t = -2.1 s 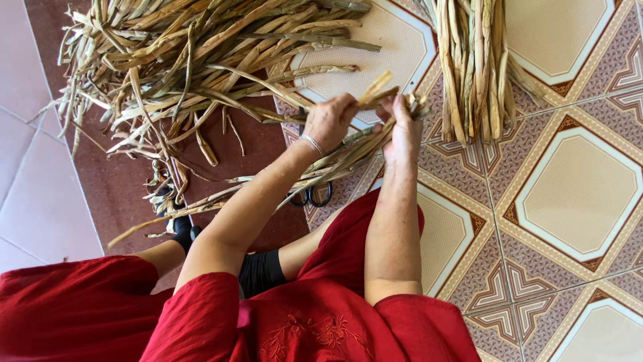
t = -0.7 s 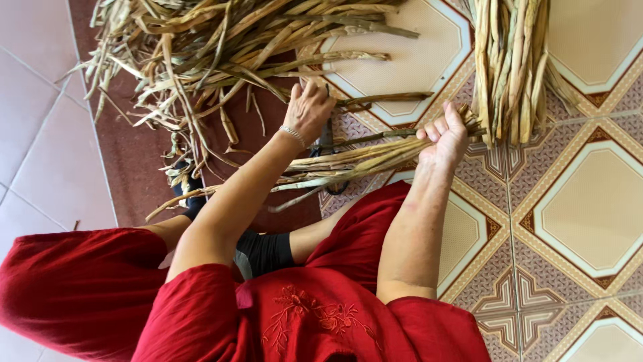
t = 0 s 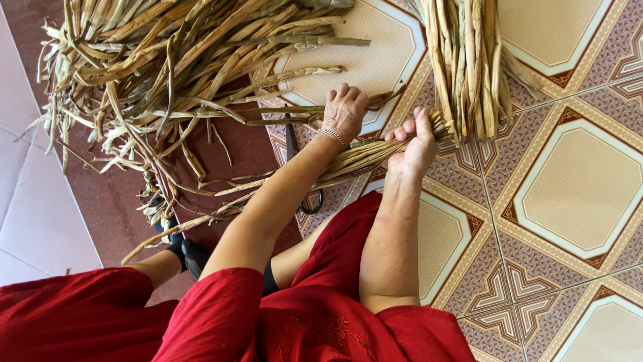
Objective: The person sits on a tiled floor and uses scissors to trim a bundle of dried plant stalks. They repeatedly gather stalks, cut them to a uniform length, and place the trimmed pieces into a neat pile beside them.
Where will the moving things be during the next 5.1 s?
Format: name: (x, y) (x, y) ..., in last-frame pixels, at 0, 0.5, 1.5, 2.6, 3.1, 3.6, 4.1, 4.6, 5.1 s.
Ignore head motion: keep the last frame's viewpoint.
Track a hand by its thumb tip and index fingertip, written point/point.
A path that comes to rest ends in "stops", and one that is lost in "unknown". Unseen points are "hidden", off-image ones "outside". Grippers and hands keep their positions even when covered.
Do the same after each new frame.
black-handled scissors: (298, 171) (298, 171) (298, 171) (296, 139) (296, 131) (272, 142) (100, 224) (48, 219) (22, 239)
small bundle of dried stalks: (347, 164) (332, 156) (210, 162) outside outside (12, 187) (28, 201) (39, 212) (44, 207)
single long dried stalk: (311, 111) (294, 136) hidden hidden hidden hidden hidden hidden hidden
left hand: (363, 107)/(365, 100) (352, 99)/(355, 96) (238, 174)/(202, 88) outside outside outside/(16, 147) (10, 153)/(37, 163) (28, 168)/(53, 171) (31, 164)/(52, 172)
right hand: (428, 110)/(417, 112) (374, 99)/(371, 93) (202, 117)/(198, 76) (290, 158)/(302, 142) (303, 156)/(312, 133) (273, 141)/(275, 133) (150, 224)/(145, 181) (109, 213)/(120, 173) (102, 219)/(103, 179)

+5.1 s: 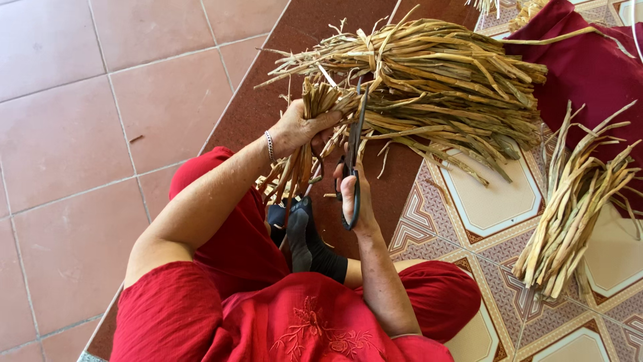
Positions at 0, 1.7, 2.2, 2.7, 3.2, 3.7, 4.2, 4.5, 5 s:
black-handled scissors: (353, 161) (401, 213) (403, 232) (403, 232) (403, 232) (403, 232) (406, 212) (407, 211) (384, 206)
small bundle of dried stalks: (306, 136) hidden (352, 134) (307, 113) (365, 191) (350, 155) (311, 127) stops
right hand: (352, 176)/(344, 150) (390, 226)/(417, 213) (311, 171)/(334, 142) (369, 173)/(378, 162) (371, 184)/(371, 187) (389, 165)/(396, 155) (392, 228)/(410, 220) (401, 227)/(419, 220) (381, 219)/(386, 200)

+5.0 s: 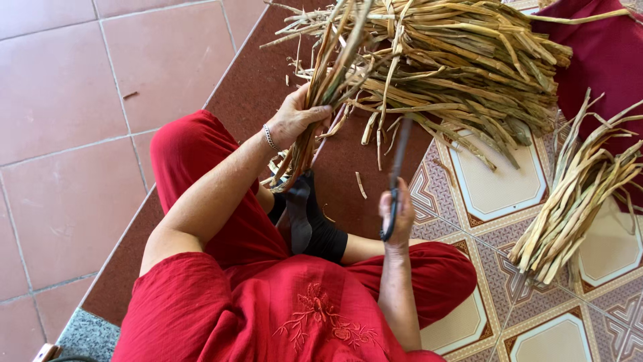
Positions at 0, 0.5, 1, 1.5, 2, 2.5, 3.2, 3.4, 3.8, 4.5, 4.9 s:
black-handled scissors: (395, 183) (358, 173) (354, 178) (350, 174) (353, 172) (350, 173) (351, 172) (350, 176) (353, 169) (406, 141) (410, 143)
small bundle of dried stalks: (320, 96) (323, 98) (323, 102) (325, 100) (325, 103) (320, 100) (320, 106) (326, 108) (330, 111) (346, 121) (348, 120)
left hand: (330, 109)/(330, 97) (329, 116)/(327, 114) (329, 119)/(325, 119) (322, 105)/(327, 109) (325, 113)/(330, 111) (318, 98)/(329, 105) (318, 101)/(325, 97) (322, 105)/(327, 99) (331, 116)/(333, 112) (335, 129)/(334, 126) (334, 131)/(334, 126)
right hand: (386, 196)/(391, 178) (347, 192)/(360, 167) (345, 189)/(343, 174) (340, 191)/(346, 167) (336, 189)/(353, 162) (340, 192)/(345, 172) (351, 191)/(339, 170) (357, 197)/(338, 173) (355, 182)/(339, 170) (378, 152)/(391, 136) (377, 159)/(398, 136)

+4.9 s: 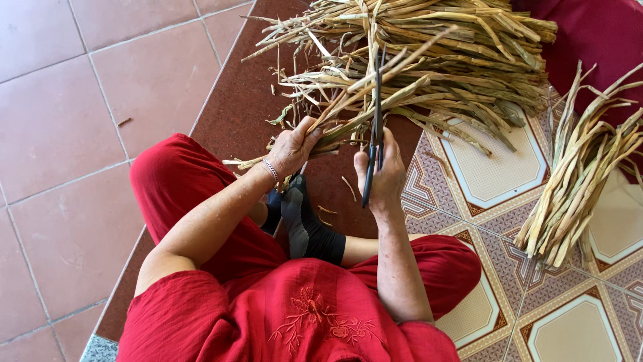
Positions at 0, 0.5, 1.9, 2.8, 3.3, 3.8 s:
black-handled scissors: (376, 133) (395, 142) (373, 158) (367, 151) (374, 149) (375, 177)
small bundle of dried stalks: (332, 119) (326, 117) (314, 112) (303, 111) (304, 124) (258, 99)
left hand: (318, 131)/(319, 127) (314, 129)/(315, 129) (305, 128)/(314, 120) (303, 134)/(308, 115) (305, 143)/(313, 130) (268, 98)/(273, 104)
right hand: (360, 154)/(381, 129) (383, 157)/(382, 137) (378, 169)/(360, 158) (376, 161)/(349, 152) (392, 158)/(354, 151) (385, 195)/(358, 173)

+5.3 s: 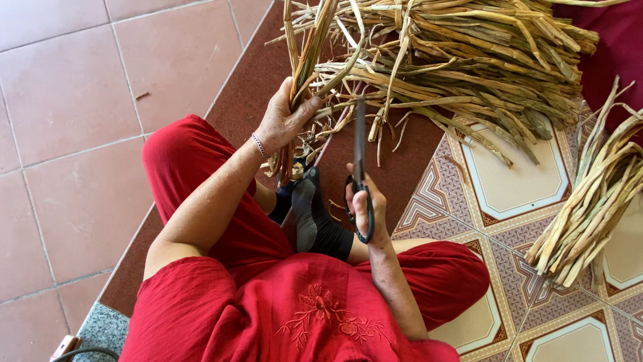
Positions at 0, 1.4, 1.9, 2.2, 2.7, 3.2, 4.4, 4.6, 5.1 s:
black-handled scissors: (360, 176) (372, 176) (401, 162) (413, 159) (368, 190) (376, 209) stops
small bundle of dried stalks: (299, 90) (302, 94) (310, 114) (306, 118) (305, 93) (369, 99) (572, 246) hidden hidden
neat bundle of trimmed stalks: (591, 196) (591, 196) (591, 196) (591, 196) (591, 196) (591, 196) (591, 196) (596, 253) (557, 245)
left hand: (315, 99)/(311, 89) (308, 114)/(314, 91) (299, 137)/(311, 139) (295, 139)/(304, 141) (318, 123)/(319, 79) (413, 90)/(420, 75) (596, 206)/(593, 189) (506, 237)/(499, 228) (509, 262)/(498, 241)
right hand: (359, 196)/(350, 166) (374, 195)/(354, 175) (431, 181)/(383, 152) (433, 174)/(391, 153) (365, 205)/(378, 184) (343, 203)/(397, 150) (532, 267)/(557, 276) (512, 262)/(554, 275) (534, 258)/(594, 266)

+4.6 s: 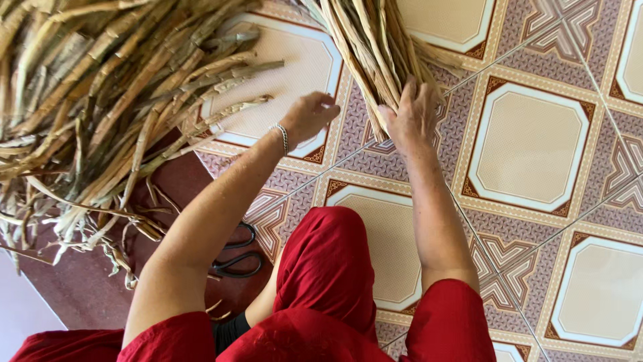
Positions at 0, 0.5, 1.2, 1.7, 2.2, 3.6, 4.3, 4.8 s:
neat bundle of trimmed stalks: (377, 50) (377, 58) (346, 62) (321, 85) (320, 81) (319, 117) (314, 118) (318, 125)
left hand: (340, 110)/(334, 103) (367, 121)/(353, 107) (360, 99)/(340, 75) (308, 135)/(284, 96) (327, 106)/(318, 85) (318, 165)/(312, 130) (308, 151)/(290, 130) (307, 157)/(293, 131)
right hand: (379, 109)/(413, 75) (373, 96)/(424, 28) (379, 72)/(377, 67) (358, 96)/(352, 96) (334, 87)/(320, 85) (320, 124)/(301, 119) (337, 149)/(338, 157) (350, 106)/(351, 115)

